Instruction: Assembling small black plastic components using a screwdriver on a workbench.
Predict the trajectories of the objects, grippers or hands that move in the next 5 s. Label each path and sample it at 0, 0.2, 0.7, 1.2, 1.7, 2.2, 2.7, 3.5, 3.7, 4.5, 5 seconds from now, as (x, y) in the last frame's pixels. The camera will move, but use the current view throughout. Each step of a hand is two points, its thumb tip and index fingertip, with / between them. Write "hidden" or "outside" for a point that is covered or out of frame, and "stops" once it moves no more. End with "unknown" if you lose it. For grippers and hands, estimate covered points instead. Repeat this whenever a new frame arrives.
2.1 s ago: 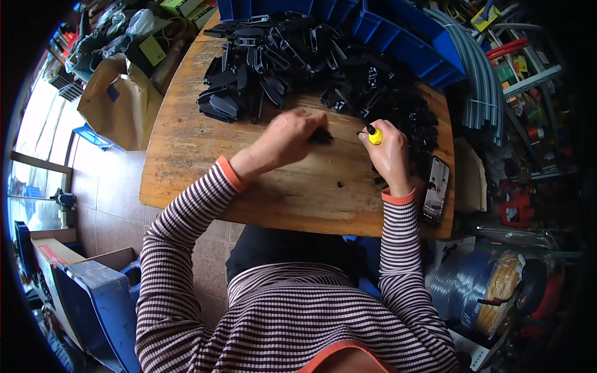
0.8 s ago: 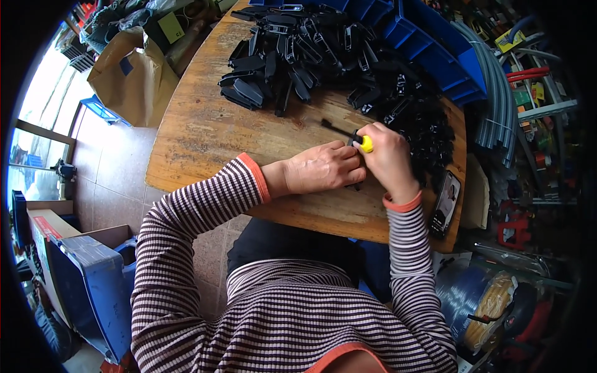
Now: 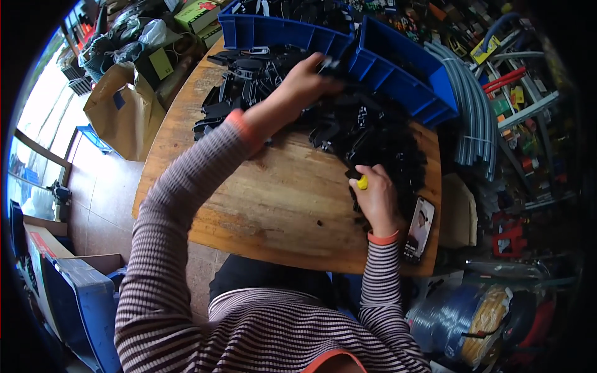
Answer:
yellow-handled screwdriver: (361, 181) (338, 180) (362, 166) (356, 167) (373, 155) (332, 194) (344, 186) (326, 193) (335, 189) (355, 184) (362, 176)
bunch of black plastic parts: (330, 67) (403, 14) hidden hidden hidden hidden hidden hidden hidden hidden hidden
black plastic clip: hidden hidden hidden hidden (297, 193) (298, 195) (322, 198) (313, 198) (312, 196) hidden hidden
black plastic clip: hidden hidden hidden (325, 168) (325, 168) (325, 168) (325, 168) (325, 168) (325, 168) (317, 177) (298, 177)
left hand: (347, 83)/(344, 73) (401, 28)/(397, 15) (313, 132)/(324, 121) (301, 139)/(317, 135) (284, 209)/(299, 192) (282, 230)/(299, 215) (311, 232)/(322, 223) (304, 231)/(313, 219) (302, 233)/(311, 223) (316, 185)/(318, 171) (295, 172)/(300, 162)
right hand: (353, 181)/(360, 171) (338, 180)/(340, 172) (356, 166)/(359, 159) (351, 171)/(356, 163) (358, 153)/(364, 147) (317, 190)/(323, 186) (330, 186)/(335, 182) (320, 192)/(324, 186) (321, 183)/(327, 178) (349, 186)/(352, 177) (353, 185)/(359, 177)

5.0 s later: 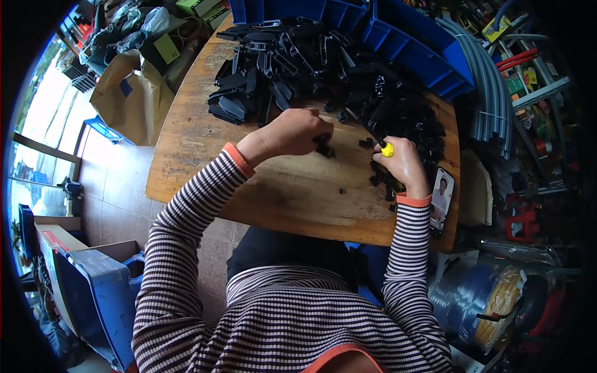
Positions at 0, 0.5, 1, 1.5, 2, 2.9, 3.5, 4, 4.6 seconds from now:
yellow-handled screwdriver: (385, 147) (373, 146) (341, 158) (373, 116) (371, 142) (367, 137) (341, 162) (339, 161) (339, 168)
black plastic clip: (323, 145) (330, 151) (327, 149) (329, 150) (297, 123) hidden hidden hidden hidden
left hand: (319, 141)/(323, 131) (315, 178)/(331, 167) (317, 188)/(330, 177) (319, 185)/(330, 175) (293, 131)/(303, 118) (325, 195)/(335, 192) (316, 190)/(322, 184) stops
right hand: (377, 156)/(382, 149) (356, 149)/(361, 144) (337, 151)/(339, 144) (352, 107)/(353, 108) (365, 146)/(368, 137) (366, 141)/(372, 136) (336, 155)/(337, 149) (336, 160)/(336, 151) (338, 163)/(335, 155)

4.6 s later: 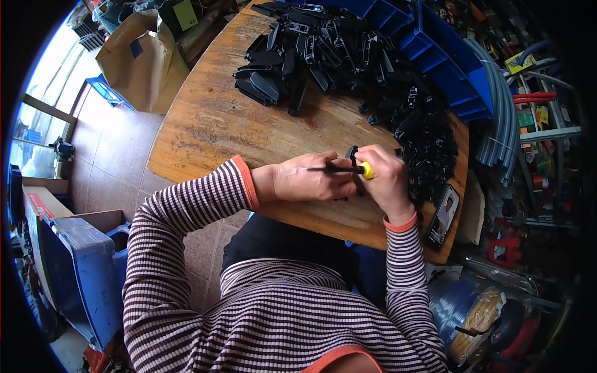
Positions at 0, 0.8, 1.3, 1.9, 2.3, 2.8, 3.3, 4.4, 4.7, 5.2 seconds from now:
yellow-handled screwdriver: (363, 170) (405, 147) (400, 148) (405, 148) (397, 145) (402, 149) (356, 148) (430, 170) (412, 181) (455, 189)
black plastic clip: (352, 156) (350, 184) hidden hidden hidden hidden hidden hidden hidden hidden
black plastic clip: (297, 99) (297, 99) (302, 94) (349, 155) (344, 177) (342, 150) (333, 149) (356, 149) (482, 40) hidden
left hand: (336, 188)/(343, 183) (342, 180)/(357, 175) (293, 113)/(303, 99) (332, 155)/(346, 144) (333, 172)/(344, 167) (331, 182)/(344, 173) (310, 187)/(334, 170) (346, 146)/(363, 140) (476, 51)/(477, 36) (386, 75)/(406, 69)
right hand: (361, 163)/(361, 155) (400, 146)/(404, 140) (396, 150)/(400, 142) (396, 151)/(403, 144) (394, 148)/(399, 139) (388, 146)/(396, 141) (346, 147)/(350, 140) (408, 149)/(415, 154) (395, 165)/(401, 168) (442, 172)/(446, 171)

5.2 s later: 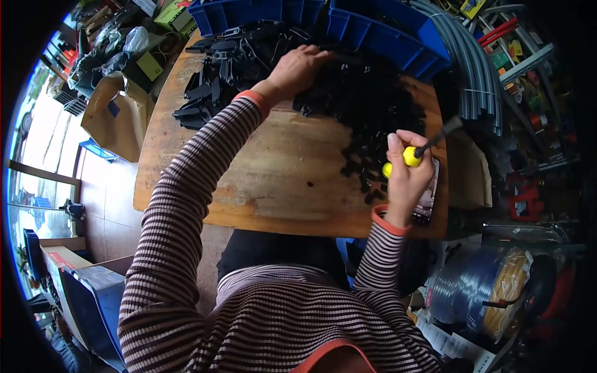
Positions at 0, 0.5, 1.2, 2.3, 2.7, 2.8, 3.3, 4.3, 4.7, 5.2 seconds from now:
yellow-handled screwdriver: (414, 155) (376, 171) (356, 161) (350, 116) (354, 112) (341, 138) (334, 148) (337, 139) (328, 143) (313, 151)
black plastic clip: hidden (270, 156) (290, 158) (294, 163) (289, 153) hidden hidden hidden hidden hidden
black plastic clip: hidden hidden hidden hidden hidden hidden hidden (292, 134) (299, 149) (302, 158)
left hand: (315, 66)/(332, 53) (266, 156)/(259, 142) (277, 191)/(291, 175) (282, 201)/(298, 186) (288, 188)/(305, 175) (291, 183)/(304, 173) (221, 125)/(230, 111) (284, 164)/(291, 146) (291, 191)/(304, 169) (299, 194)/(313, 176)
right hand: (391, 141)/(398, 138) (365, 176)/(379, 162) (342, 166)/(349, 156) (305, 107)/(312, 107) (323, 112)/(329, 114) (329, 138)/(336, 133) (330, 154)/(335, 144) (318, 140)/(327, 135) (314, 142)/(320, 137) (311, 148)/(310, 143)

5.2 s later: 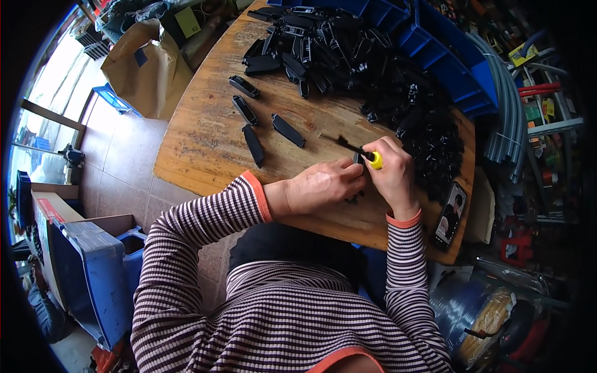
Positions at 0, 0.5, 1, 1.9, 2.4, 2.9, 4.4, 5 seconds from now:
yellow-handled screwdriver: (371, 158) (369, 165) (452, 129) (400, 173) (408, 183) (391, 178) (396, 152) (393, 152)
black plastic clip: (358, 161) (359, 157) (360, 161) (258, 156) hidden hidden hidden hidden
black plastic clip: (253, 145) (253, 145) (253, 145) (251, 144) (297, 141) (344, 148) (355, 167) (354, 168)
black plastic clip: (288, 131) (288, 131) (288, 131) (288, 131) (301, 136) hidden (269, 161) (269, 161)
left hand: (346, 196)/(365, 182) (348, 196)/(365, 182) (345, 194)/(358, 185) (258, 159)/(262, 138) (291, 135)/(308, 122) (331, 153)/(337, 139) (341, 205)/(357, 189) (345, 193)/(359, 183)
right hand: (369, 154)/(371, 149) (372, 160)/(371, 155) (383, 124)/(388, 124) (389, 174)/(398, 165) (391, 184)/(397, 179) (384, 181)/(388, 172) (371, 146)/(373, 144) (387, 150)/(393, 143)

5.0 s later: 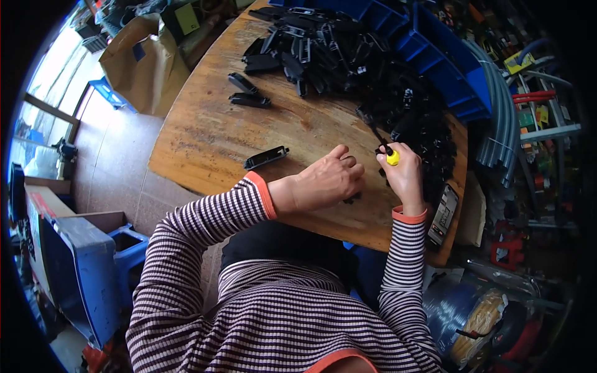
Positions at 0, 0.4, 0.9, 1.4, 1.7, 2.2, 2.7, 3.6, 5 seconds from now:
yellow-handled screwdriver: (390, 154) (392, 150) (398, 176) (400, 178) (394, 166) (373, 151) (357, 157) (393, 165) (385, 160)
black plastic clip: (267, 157) (283, 162) (327, 130) (337, 131) (343, 151) (344, 149) (347, 152) (346, 126) hidden
black plastic clip: (250, 100) (250, 100) (250, 100) (250, 100) (250, 100) (250, 100) (250, 100) (250, 100) (358, 165)
left hand: (341, 193)/(356, 184) (269, 164)/(284, 148) (320, 122)/(326, 117) (326, 133)/(334, 125) (331, 156)/(323, 146) (326, 177)/(335, 169) (325, 184)/(338, 172) (349, 133)/(361, 121) (347, 190)/(356, 174)
right hand: (384, 153)/(390, 145) (383, 154)/(389, 149) (382, 171)/(392, 169) (384, 171)/(392, 169) (375, 160)/(382, 157) (359, 147)/(365, 142) (355, 152)/(355, 144) (386, 165)/(391, 156) (372, 156)/(377, 151)

